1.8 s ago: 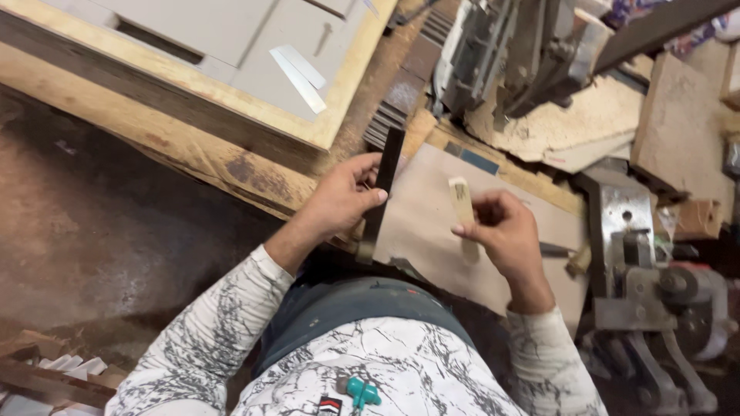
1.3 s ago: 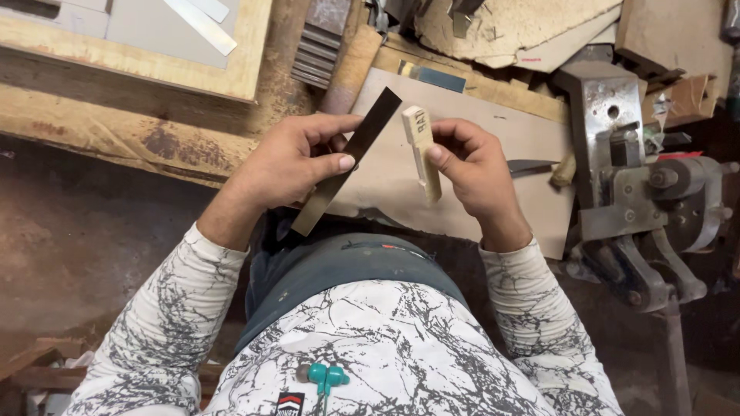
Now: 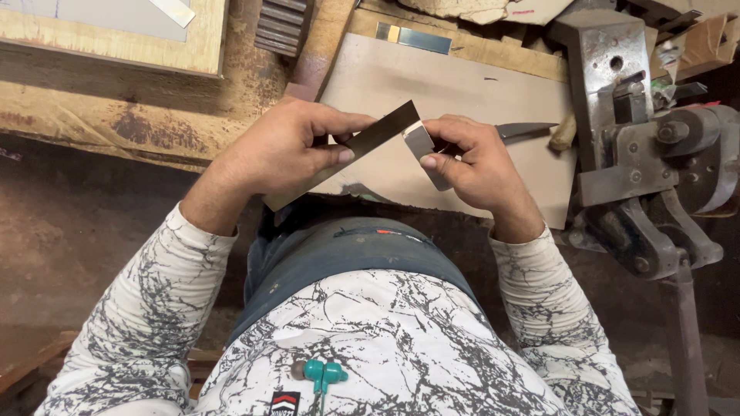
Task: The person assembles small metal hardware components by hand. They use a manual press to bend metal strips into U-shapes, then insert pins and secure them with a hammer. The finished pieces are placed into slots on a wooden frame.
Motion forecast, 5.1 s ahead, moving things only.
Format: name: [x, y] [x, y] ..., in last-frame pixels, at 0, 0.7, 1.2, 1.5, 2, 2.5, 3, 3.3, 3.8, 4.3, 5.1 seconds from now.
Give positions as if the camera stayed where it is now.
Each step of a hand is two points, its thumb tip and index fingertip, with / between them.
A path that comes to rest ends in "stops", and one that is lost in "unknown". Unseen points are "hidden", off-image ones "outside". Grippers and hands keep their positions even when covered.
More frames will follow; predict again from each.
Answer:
thin dark metal strip: [343, 155] [354, 161] [427, 132] [413, 115] [374, 112] [389, 152] [422, 192] [418, 190] [421, 189] [430, 181] [437, 185]
white notched template block: [427, 156] [428, 163] [446, 140] [462, 131] [440, 137] [434, 134] [445, 138] [437, 137] [429, 142] [425, 139] [434, 134]
left hand: [352, 158]/[378, 119] [363, 161]/[385, 122] [431, 132]/[441, 85] [414, 104]/[411, 76] [375, 103]/[369, 78] [380, 175]/[399, 137] [400, 186]/[419, 180] [392, 195]/[405, 187] [398, 196]/[412, 183] [409, 197]/[421, 177] [412, 201]/[427, 185]
right hand: [423, 160]/[414, 131] [425, 163]/[417, 138] [451, 125]/[442, 109] [477, 113]/[462, 108] [449, 124]/[443, 112] [431, 183]/[437, 154] [437, 197]/[451, 148] [440, 197]/[447, 161] [438, 193]/[435, 166] [440, 185]/[433, 163] [445, 186]/[442, 162]

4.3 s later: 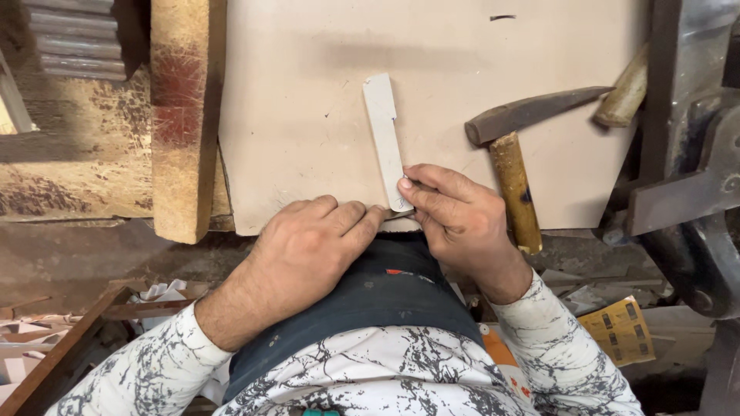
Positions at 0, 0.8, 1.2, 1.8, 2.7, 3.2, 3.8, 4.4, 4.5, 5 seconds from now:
thin dark metal strip: [391, 215] [404, 215] [518, 148] outside outside [739, 34] outside outside outside outside
white notched template block: [387, 142] [399, 141] [494, 174] stops
long steel press lever: [726, 376] [726, 376] [726, 376] [692, 354] [648, 359] [641, 360] [649, 345] [656, 345] [656, 364] [655, 361]
left hand: [356, 244]/[377, 210] [362, 247]/[390, 215] [468, 189]/[516, 127] [703, 16]/outside [700, 41]/outside [697, 37]/outside [713, 28]/outside [731, 34]/outside [729, 38]/outside [733, 43]/outside
right hand: [418, 201]/[401, 178] [421, 209]/[411, 181] [667, 324]/outside [648, 337]/[668, 368] [607, 333]/[626, 350] [607, 337]/[629, 352] [596, 342]/[616, 354] [596, 341]/[617, 351] [599, 340]/[620, 349] [600, 340]/[622, 347]

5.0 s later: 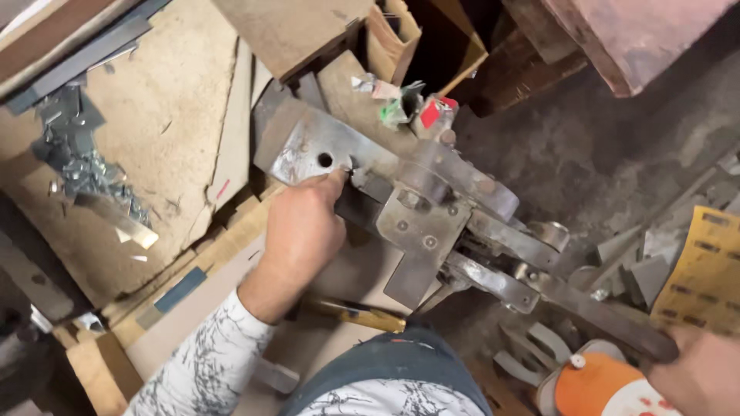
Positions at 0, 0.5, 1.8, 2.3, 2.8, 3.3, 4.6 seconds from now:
thin dark metal strip: [347, 177] [348, 164] [176, 368] [189, 369] [179, 369] [287, 356] [561, 194]
white notched template block: [273, 374] [273, 374] [230, 344] [236, 341] [232, 342] [214, 294] [214, 294]
wooden-handled hammer: [339, 311] [339, 311] [339, 311] [339, 311] [339, 311] [359, 308] [628, 241]
long steel press lever: [642, 335] [641, 321] hidden hidden hidden [648, 230] [648, 230]
left hand: [324, 199]/[344, 157] [328, 194]/[343, 162] [234, 388]/[243, 368] [246, 384]/[249, 368] [237, 398]/[243, 372] [288, 374]/[291, 354] [557, 204]/[541, 208]
right hand: [625, 329]/[665, 315] [615, 327]/[650, 309] [287, 364]/[258, 348] [284, 360]/[258, 346] [281, 375]/[251, 349] [368, 344]/[368, 322] [615, 264]/[657, 232]

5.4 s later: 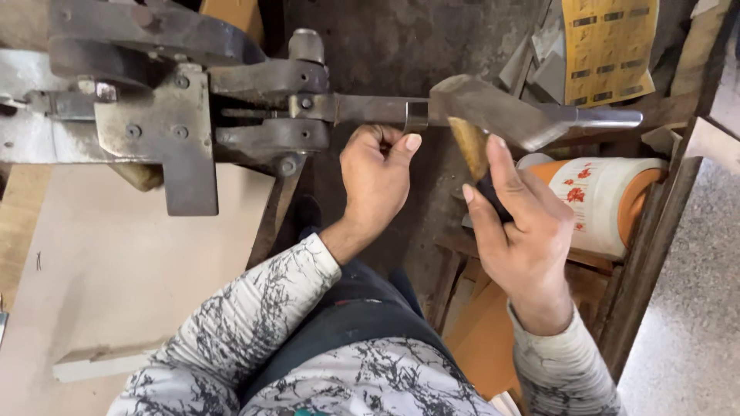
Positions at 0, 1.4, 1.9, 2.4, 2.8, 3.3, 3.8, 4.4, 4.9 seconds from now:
thin dark metal strip: [414, 117] outside outside outside outside outside [60, 330] [69, 209] [70, 205]
white notched template block: [110, 363] [110, 363] [155, 397] [157, 399] [158, 396] [154, 399] [155, 412] stops
wooden-handled hammer: [476, 156] [188, 323] [171, 344] stops
long steel press lever: [486, 113] hidden hidden hidden hidden hidden [529, 184] [507, 197] [495, 201]
left hand: [413, 129]/[398, 138] outside outside/[166, 411] outside/[176, 407] outside/[177, 408] outside/[192, 413] [76, 361]/[70, 329] [80, 251]/[72, 213] [86, 250]/[77, 208]
right hand: [471, 181]/[495, 127] [221, 345]/[190, 319] [217, 406]/[171, 390] [216, 396]/[180, 390] [217, 388]/[183, 388] [208, 410]/[162, 388] [449, 225]/[485, 188] [460, 240]/[523, 214] [473, 234]/[512, 206]

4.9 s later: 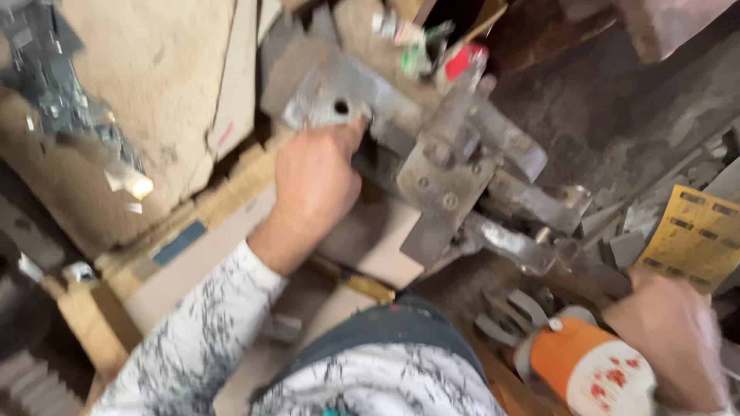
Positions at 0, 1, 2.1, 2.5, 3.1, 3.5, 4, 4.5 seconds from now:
thin dark metal strip: [363, 122] [364, 125] [254, 337] [259, 348] [277, 345] [207, 338] [292, 264] [298, 192]
white notched template block: [277, 327] [277, 327] [263, 322] [270, 333] [283, 327] [270, 325] [252, 315] [252, 315]
long steel press lever: [613, 287] [605, 290] hidden hidden hidden hidden [615, 262] [609, 260]
left hand: [341, 162]/[364, 128] [348, 157]/[363, 124] [223, 320]/[227, 310] [229, 343]/[230, 328] [250, 338]/[252, 322] [287, 366]/[290, 353] [279, 272]/[293, 262] [326, 114]/[346, 99]
right hand: [605, 302]/[632, 295] [601, 309]/[617, 293] [296, 348]/[289, 323] [307, 345]/[295, 329] [315, 340]/[307, 327] [313, 353]/[294, 328] [572, 277]/[616, 252] [587, 270]/[620, 264]

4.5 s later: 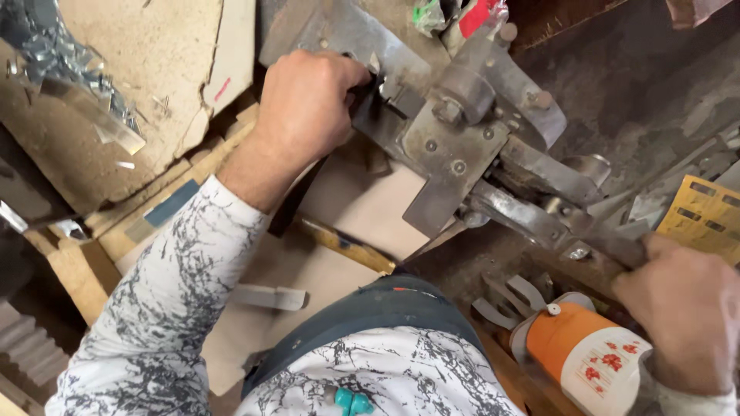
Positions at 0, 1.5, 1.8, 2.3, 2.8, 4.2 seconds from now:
thin dark metal strip: [312, 173] [205, 344] [262, 336] [257, 350] [252, 363] [272, 345]
white notched template block: [260, 296] [259, 315] [269, 328] [259, 345] [252, 361] [286, 335]
left hand: [343, 93]/[365, 77] [284, 345]/[280, 339] [249, 334]/[233, 312] [220, 340]/[218, 336] [214, 358]/[207, 352] [224, 363]/[232, 354]
right hand: [606, 262]/[641, 256] [330, 352]/[304, 315] [312, 340]/[292, 313] [312, 342]/[294, 321] [316, 344]/[300, 329] [339, 317]/[320, 301]

